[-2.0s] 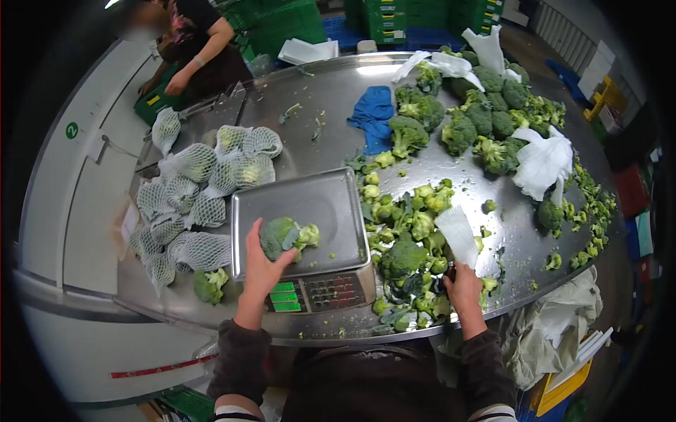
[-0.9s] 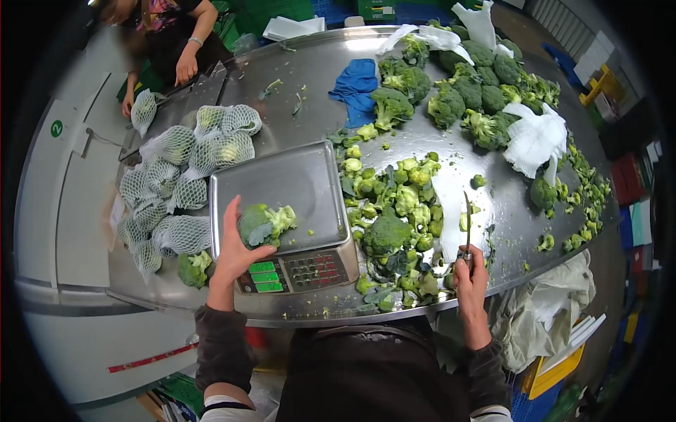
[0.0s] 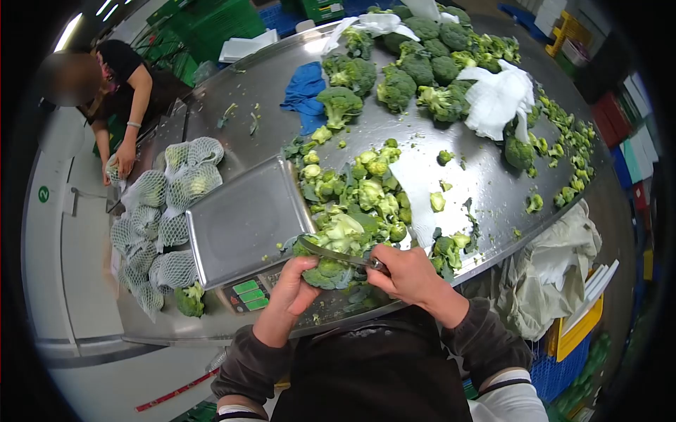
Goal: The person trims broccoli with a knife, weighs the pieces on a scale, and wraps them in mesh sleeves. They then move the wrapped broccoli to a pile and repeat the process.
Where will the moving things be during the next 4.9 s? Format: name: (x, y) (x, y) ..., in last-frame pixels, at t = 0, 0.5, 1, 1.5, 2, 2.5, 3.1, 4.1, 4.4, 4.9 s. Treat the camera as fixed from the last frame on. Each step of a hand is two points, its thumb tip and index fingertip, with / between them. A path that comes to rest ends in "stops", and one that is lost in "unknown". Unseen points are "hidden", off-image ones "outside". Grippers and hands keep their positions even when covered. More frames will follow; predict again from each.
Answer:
knife with wooden handle: (346, 258) (422, 233) (412, 252) (430, 235) (415, 204) (413, 215) stops
leafy broccoli head: (330, 255) (331, 229) (340, 241) (330, 235) (314, 241) (269, 255) (226, 241) stops
round broccoli crown: (364, 220) (364, 220) (364, 220) (364, 220) (364, 220) (346, 233) (263, 228) stops
white foam mesh sleeve: (416, 195) (416, 195) (416, 195) (416, 195) (416, 195) (416, 195) (416, 195) (437, 168) (355, 244) (364, 282)
left hand: (314, 258)/(326, 244) (339, 246)/(323, 199) (350, 261)/(338, 219) (344, 249)/(321, 201) (300, 232)/(314, 223) (271, 270)/(257, 237) (233, 259)/(212, 226) (299, 273)/(287, 245) (353, 238)/(344, 217) (315, 254)/(330, 244)
right hand: (370, 274)/(382, 263) (431, 242)/(439, 241) (414, 263)/(421, 260) (433, 247)/(442, 247) (420, 226)/(429, 221) (354, 251)/(348, 215) (278, 251)/(271, 206) (458, 199)/(461, 193) (374, 267)/(367, 255) (353, 227)/(348, 222)

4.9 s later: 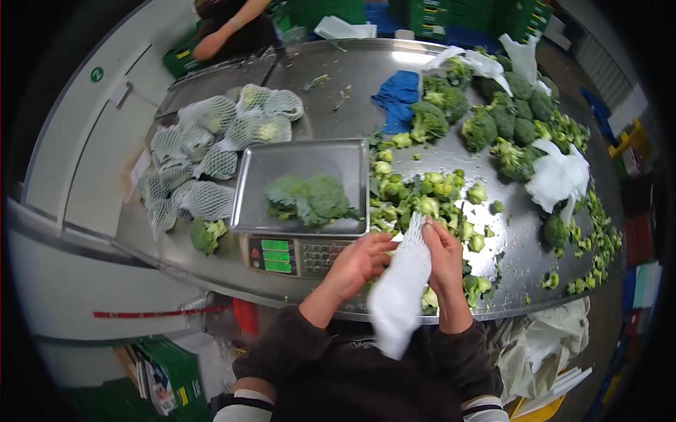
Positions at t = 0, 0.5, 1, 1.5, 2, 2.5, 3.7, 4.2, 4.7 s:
leafy broccoli head: (285, 197) (285, 197) (285, 197) (285, 197) (271, 223) (286, 180) (199, 77) stops
round broccoli crown: (322, 199) (322, 199) (322, 199) (322, 199) (310, 225) (313, 181) (211, 77) stops
white foam mesh sleeve: (401, 285) (358, 257) (307, 279) (308, 203) (292, 224) (299, 185) (204, 78) (195, 80) (195, 80)
left hand: (377, 241)/(390, 238) (308, 241)/(313, 240) (297, 272)/(310, 265) (270, 196)/(263, 178) (263, 202)/(285, 201) (267, 220)/(288, 235) (193, 90)/(186, 87) (198, 101)/(196, 97) (244, 183)/(242, 175)
right hand: (418, 232)/(413, 225) (376, 237)/(354, 238) (342, 245)/(323, 244) (348, 188)/(358, 181) (332, 193)/(320, 197) (357, 198)/(348, 218) (316, 195)/(321, 190) (385, 183)/(387, 178) (501, 160)/(510, 138)

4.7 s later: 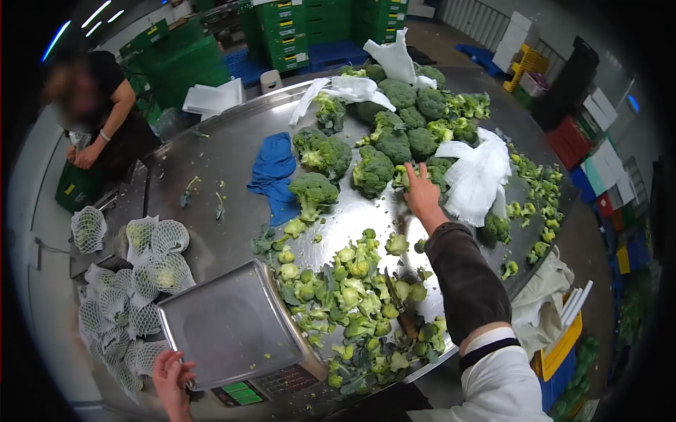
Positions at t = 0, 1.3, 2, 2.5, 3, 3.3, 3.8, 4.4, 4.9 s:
broccoli head with short stalk: (414, 177) (206, 331) (206, 331) (206, 331) (206, 331) (206, 331) (206, 331) (280, 399) (265, 395)
white foam mesh sleeve: hidden (452, 226) (342, 369) (357, 384) (351, 404) (290, 414) (209, 351) (275, 398) (266, 401)
white foam mesh sleeve: hidden (454, 216) (413, 268) (422, 278) stops
left hand: (174, 361)/(168, 350) (252, 360)/(200, 334) (344, 379)/(343, 370) (308, 376)/(327, 361) (295, 381)/(293, 373) (233, 391)/(243, 389) (193, 366)/(194, 356) (232, 393)/(246, 380) (228, 383)/(247, 375)
right hand: (408, 195)/(410, 166) (468, 261)/(462, 254) (424, 315)/(435, 292) (352, 335)/(344, 328) (312, 357)/(305, 355) (278, 394)/(272, 395) (206, 340)/(198, 322) (287, 359)/(264, 370) (309, 369)/(295, 363)

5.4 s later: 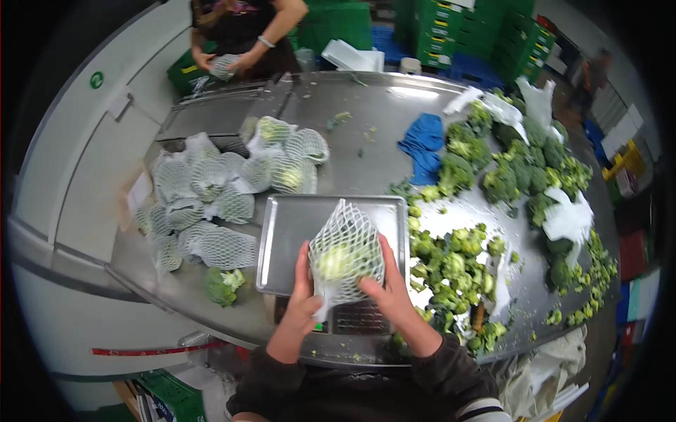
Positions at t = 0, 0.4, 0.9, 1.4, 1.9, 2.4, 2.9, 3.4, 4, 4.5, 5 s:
knife with wooden handle: (482, 299) (482, 299) (482, 299) (482, 299) (482, 299) (482, 299) (484, 293) (484, 293) (487, 295) (492, 302) (498, 313)
broccoli head with short stalk: (344, 256) (203, 150) (205, 105) (198, 106) stops
white foam mesh sleeve: (344, 256) (203, 152) (205, 105) (198, 106) stops
large broccoli head: (455, 174) (455, 174) (455, 174) (460, 186) (331, 251) (339, 245) stops
small broccoli piece: hidden hidden hidden hidden hidden hidden hidden hidden hidden (471, 253) (426, 322)
left hand: (311, 289)/(305, 246) (190, 166)/(201, 159) (200, 119)/(197, 111) (194, 127)/(184, 120) (258, 189)/(258, 174) (242, 262)/(238, 245) (312, 266)/(304, 239) (344, 269)/(329, 223) (349, 266)/(341, 220) (399, 313)/(393, 277) (432, 322)/(425, 305)
right hand: (363, 280)/(382, 236) (349, 249)/(342, 245) (439, 204)/(445, 202) (461, 188)/(480, 178) (350, 268)/(331, 230) (487, 299)/(494, 290) (478, 308)/(486, 300) (479, 309)/(483, 302) (483, 303)/(495, 290) (469, 270)/(480, 248) (443, 334)/(453, 305)

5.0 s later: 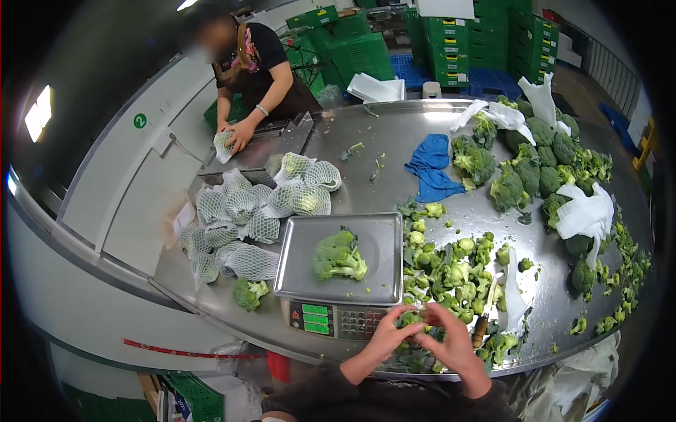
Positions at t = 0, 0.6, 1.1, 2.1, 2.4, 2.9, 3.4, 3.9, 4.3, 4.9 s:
knife with wooden handle: (485, 314) (487, 308) (484, 307) (442, 318) (429, 328) (473, 330) (457, 325) stops
large broccoli head: (339, 256) (339, 256) (339, 256) (339, 256) (339, 256) (339, 256) (339, 256) (344, 254) (354, 261) (376, 277)
small broccoli piece: (411, 323) (414, 332) (416, 326) (423, 333) (423, 337) (420, 332) (408, 311) (406, 325) (434, 331) (409, 303)
left hand: (419, 325)/(416, 309) (414, 325)/(418, 319) (410, 329)/(414, 315) (421, 342)/(426, 321) (423, 343)/(427, 325) (420, 343)/(423, 321) (380, 310)/(399, 305) (333, 264)/(336, 230) (346, 248)/(356, 235) (365, 289)/(382, 256)
right hand: (425, 334)/(435, 305) (476, 329)/(487, 327) (482, 329)/(492, 324) (447, 345)/(457, 330) (450, 341)/(454, 328) (479, 333)/(481, 323) (400, 330)/(411, 299) (419, 326)/(412, 306) (447, 329)/(440, 312) (404, 309)/(414, 290)

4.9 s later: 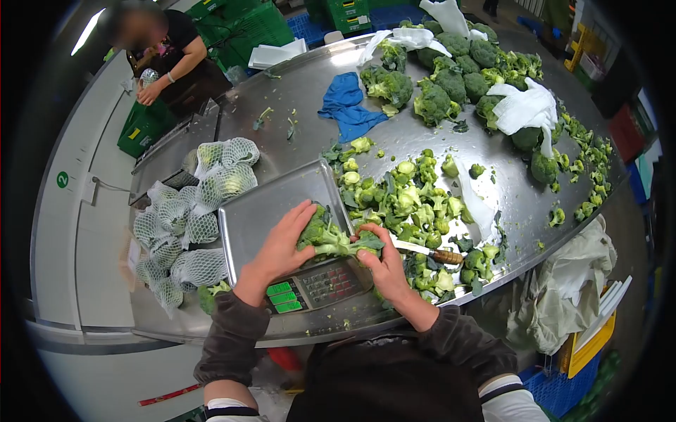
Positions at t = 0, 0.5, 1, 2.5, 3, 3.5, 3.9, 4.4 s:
small broccoli piece: (362, 246) (345, 244) (336, 252) (352, 245) (354, 245) (329, 249) (325, 233) (321, 225)
left hand: (311, 248)/(314, 207) (318, 246)/(312, 209) (315, 250)/(315, 205) (313, 243)/(328, 215) (314, 235)/(317, 210) (312, 230)/(314, 207) (310, 223)/(313, 202) (309, 219)/(312, 196)
right hand: (359, 254)/(363, 230) (336, 254)/(342, 231) (324, 262)/(336, 220) (349, 229)/(331, 221) (351, 254)/(357, 226) (325, 254)/(326, 229) (317, 236)/(324, 209) (311, 227)/(316, 194)

